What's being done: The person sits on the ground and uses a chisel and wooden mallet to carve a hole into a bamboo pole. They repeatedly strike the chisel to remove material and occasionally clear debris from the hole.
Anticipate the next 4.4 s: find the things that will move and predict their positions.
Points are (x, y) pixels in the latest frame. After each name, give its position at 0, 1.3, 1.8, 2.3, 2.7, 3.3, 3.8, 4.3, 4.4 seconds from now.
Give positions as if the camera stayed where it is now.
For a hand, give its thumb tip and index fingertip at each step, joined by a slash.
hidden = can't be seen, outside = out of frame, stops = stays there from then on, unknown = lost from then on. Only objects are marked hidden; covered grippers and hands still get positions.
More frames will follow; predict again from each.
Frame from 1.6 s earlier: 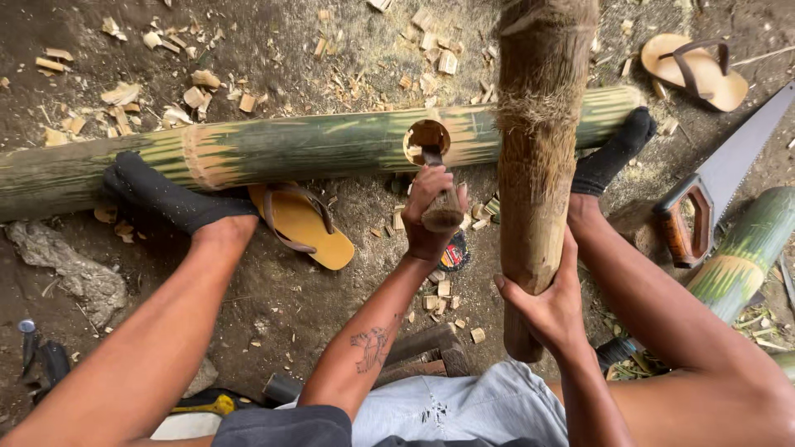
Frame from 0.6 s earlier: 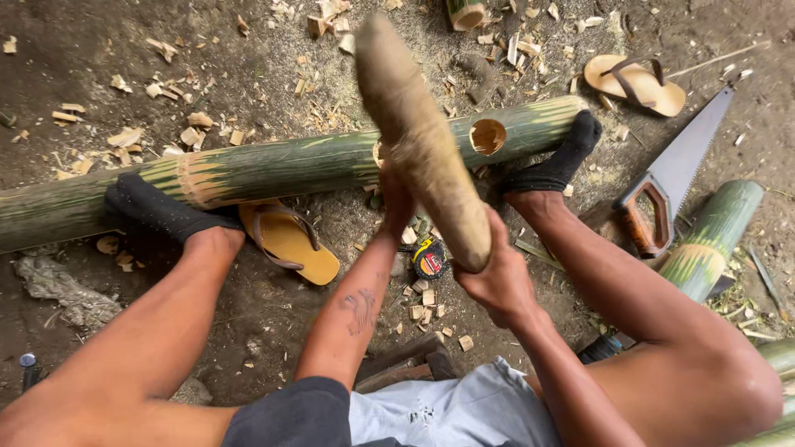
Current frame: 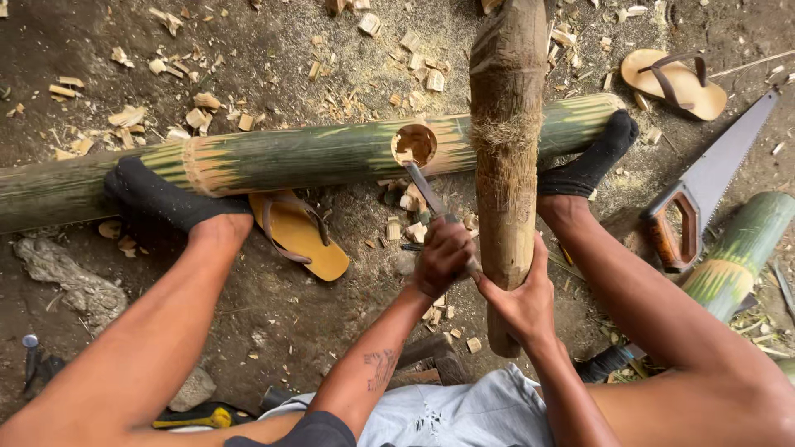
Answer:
wooden log mallet: (507, 161) (506, 167) (552, 173) (500, 165) (485, 163) (530, 162) (474, 175) (514, 175) (518, 173)
wooden-handled chisel: (442, 217) (456, 205) (445, 195) (439, 192) (438, 151) (441, 203) (435, 191) (441, 174) (441, 210)
left hand: (474, 222)/(469, 223) (468, 192)/(458, 189) (464, 178)/(453, 179) (460, 175)/(447, 171) (446, 138)/(446, 125) (464, 203)/(454, 190) (475, 195)/(470, 187) (459, 172)/(461, 169) (469, 208)/(470, 211)
right hand: (477, 277)/(534, 225) (490, 295)/(544, 236) (506, 316)/(564, 261) (481, 296)/(538, 240) (468, 280)/(517, 230) (475, 300)/(524, 254) (473, 297)/(527, 250) (471, 300)/(521, 252) (472, 296)/(519, 249)

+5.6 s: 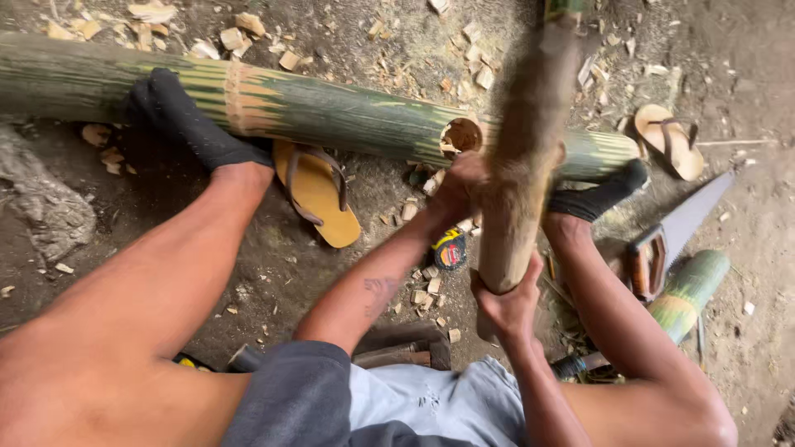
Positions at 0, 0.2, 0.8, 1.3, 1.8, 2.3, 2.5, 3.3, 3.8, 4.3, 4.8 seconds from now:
wooden log mallet: (520, 171) (521, 168) (581, 161) (604, 146) (570, 109) (465, 94) (482, 74) (449, 164) (440, 183) (481, 177) (506, 169)
wooden-handled chisel: (470, 181) (462, 165) (432, 100) (452, 102) (459, 125) hidden hidden hidden hidden (429, 104) (448, 181)
left hand: (500, 185)/(497, 181) (489, 174)/(494, 169) (469, 100)/(462, 102) (490, 102)/(479, 102) (485, 119)/(479, 122) (457, 133)/(449, 132) (459, 149)/(453, 132) (462, 178)/(462, 150) (449, 183)/(449, 160) (451, 98)/(445, 91) (466, 213)/(471, 200)
right hand: (488, 282)/(534, 256) (473, 288)/(528, 249) (500, 291)/(554, 250) (529, 269)/(588, 218) (556, 246)/(634, 149) (529, 259)/(582, 158) (534, 283)/(606, 183) (470, 326)/(529, 255) (454, 317)/(513, 248) (449, 280)/(507, 234) (476, 262)/(533, 222)

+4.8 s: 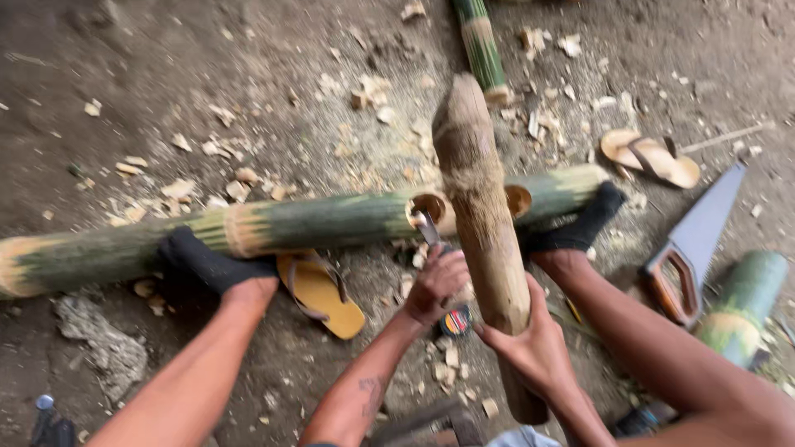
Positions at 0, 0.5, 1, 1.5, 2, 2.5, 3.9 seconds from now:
wooden log mallet: (484, 236) (505, 216) (425, 228) (506, 213) (514, 221) (536, 210) (452, 233)
wooden-handled chisel: (442, 258) (397, 223) (422, 244) (443, 261) (372, 204) (426, 219) hidden
left hand: (469, 283)/(467, 270) (417, 228)/(414, 222) (458, 258)/(457, 243) (467, 264)/(464, 254) (401, 192)/(397, 190) (454, 213)/(447, 210) (462, 241)/(457, 236)
right hand: (482, 330)/(529, 277) (492, 343)/(541, 279) (468, 331)/(499, 267) (481, 322)/(532, 268) (493, 330)/(542, 280) (514, 328)/(559, 268) (478, 344)/(522, 280)

